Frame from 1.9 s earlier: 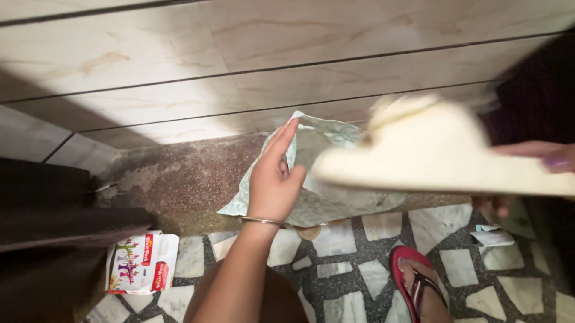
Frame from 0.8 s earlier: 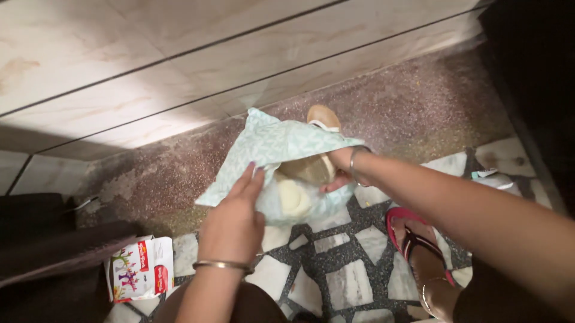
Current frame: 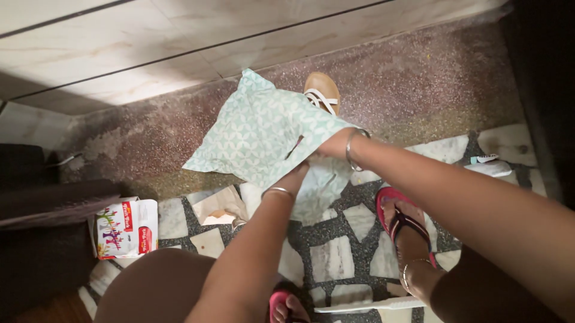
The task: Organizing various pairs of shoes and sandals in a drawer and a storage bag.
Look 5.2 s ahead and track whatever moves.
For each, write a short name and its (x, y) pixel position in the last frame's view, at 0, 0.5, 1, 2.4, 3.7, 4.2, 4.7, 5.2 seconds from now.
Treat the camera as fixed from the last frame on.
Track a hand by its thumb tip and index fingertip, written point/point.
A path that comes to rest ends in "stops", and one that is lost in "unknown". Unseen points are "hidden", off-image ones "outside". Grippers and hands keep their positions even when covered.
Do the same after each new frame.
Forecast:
mint green patterned bag: (270, 144) (281, 151) (266, 141) hidden hidden hidden hidden hidden
cream slide sandal: (311, 142) (302, 152) (284, 148) hidden hidden hidden hidden hidden
left hand: (305, 158)/(300, 132) (273, 191)/(271, 163) (268, 155)/(264, 151) unknown
right hand: (301, 147)/(298, 133) (308, 155)/(311, 129) (272, 155)/(279, 139) unknown

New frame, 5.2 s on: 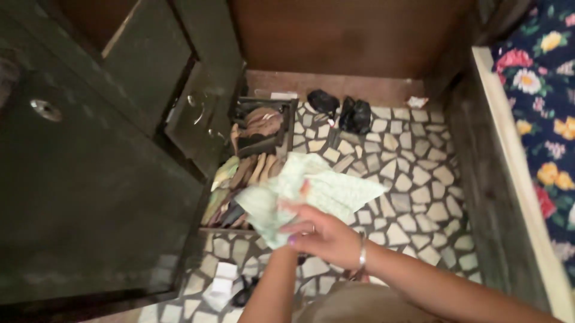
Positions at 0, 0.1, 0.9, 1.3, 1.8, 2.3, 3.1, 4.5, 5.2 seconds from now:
mint green patterned bag: (305, 193) (304, 187) (373, 117) (347, 122) (307, 124) (297, 131) (288, 145) (290, 149) (286, 151)
left hand: (300, 184)/(297, 175) (305, 174)/(305, 169) (334, 100)/(302, 110) (308, 114)/(322, 111) (292, 157)/(287, 158) (280, 165)/(271, 158) (265, 153)/(263, 148) (291, 154)/(286, 140) (294, 154)/(293, 142)
right hand: (298, 237)/(288, 205) (326, 224)/(312, 201) (386, 122)/(367, 94) (364, 114)/(334, 100) (312, 118)/(300, 122) (298, 136)/(285, 138) (286, 157)/(274, 156) (301, 139)/(289, 133) (301, 139)/(301, 142)

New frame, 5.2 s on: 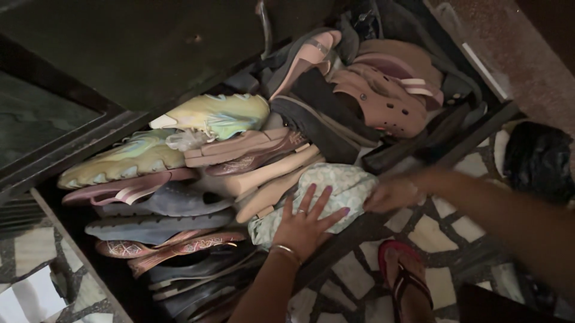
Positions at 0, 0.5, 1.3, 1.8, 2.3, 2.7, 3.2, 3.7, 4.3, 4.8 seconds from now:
mint green patterned bag: (319, 197) (314, 201) outside stops
left hand: (325, 233)/(347, 208) (315, 226)/(347, 208) unknown
right hand: (374, 210)/(369, 208) (368, 223)/(368, 215) unknown

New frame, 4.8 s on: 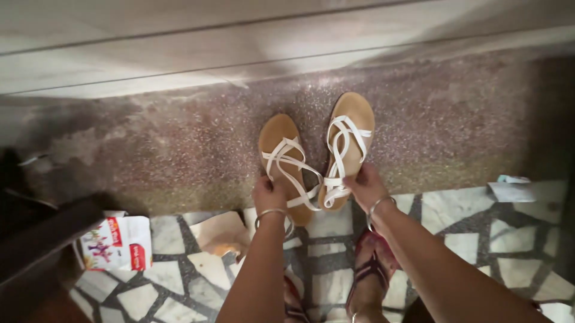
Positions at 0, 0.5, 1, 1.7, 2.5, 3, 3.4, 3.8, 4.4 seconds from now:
tan sandal with white straps: (347, 150) (371, 165) outside hidden hidden hidden hidden hidden hidden
right hand: (341, 178)/(343, 165) (371, 186)/(369, 185) unknown

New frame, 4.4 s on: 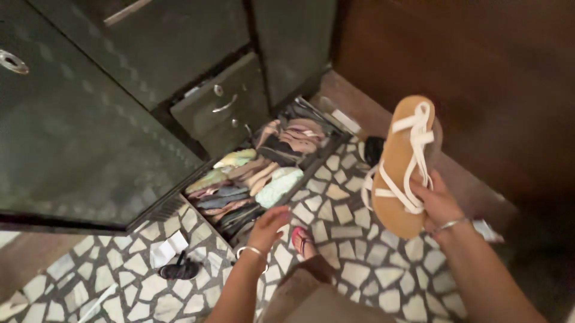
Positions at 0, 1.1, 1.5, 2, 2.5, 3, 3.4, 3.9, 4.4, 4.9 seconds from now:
tan sandal with white straps: (395, 175) (345, 139) (346, 131) (311, 162) (314, 164) (310, 160) (304, 137) (309, 158) (285, 146) (309, 143)
tan sandal with white straps: (405, 167) (346, 145) (350, 135) (315, 165) (318, 168) (318, 166) (312, 147) (313, 165) (291, 148) (315, 146)
left hand: (285, 219)/(287, 209) (318, 167)/(317, 165) (312, 164)/(316, 159) (308, 160)/(311, 156) (295, 167)/(296, 160) (300, 174)/(288, 167) (297, 172)/(286, 170) (310, 153)/(303, 149) (285, 159)/(280, 155) (309, 152)/(305, 149)
right hand: (409, 178)/(408, 166) (355, 137)/(345, 132) (361, 134)/(355, 132) (326, 153)/(315, 153) (326, 159)/(316, 159) (329, 159)/(319, 151) (318, 146)/(313, 136) (320, 159)/(310, 157) (319, 139)/(318, 139) (332, 150)/(328, 152)

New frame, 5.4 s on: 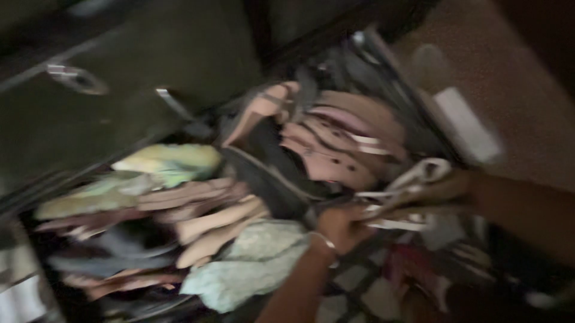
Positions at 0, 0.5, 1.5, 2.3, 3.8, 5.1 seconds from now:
tan sandal with white straps: (409, 193) (344, 199) (269, 169) (259, 167) (100, 200) (104, 201)
tan sandal with white straps: (413, 213) (351, 216) (287, 190) (276, 188) (100, 216) (100, 215)
left hand: (373, 232)/(367, 207) (314, 235)/(317, 210) (187, 250)/(164, 223) (154, 210)/(138, 192) (144, 209)/(138, 201) outside

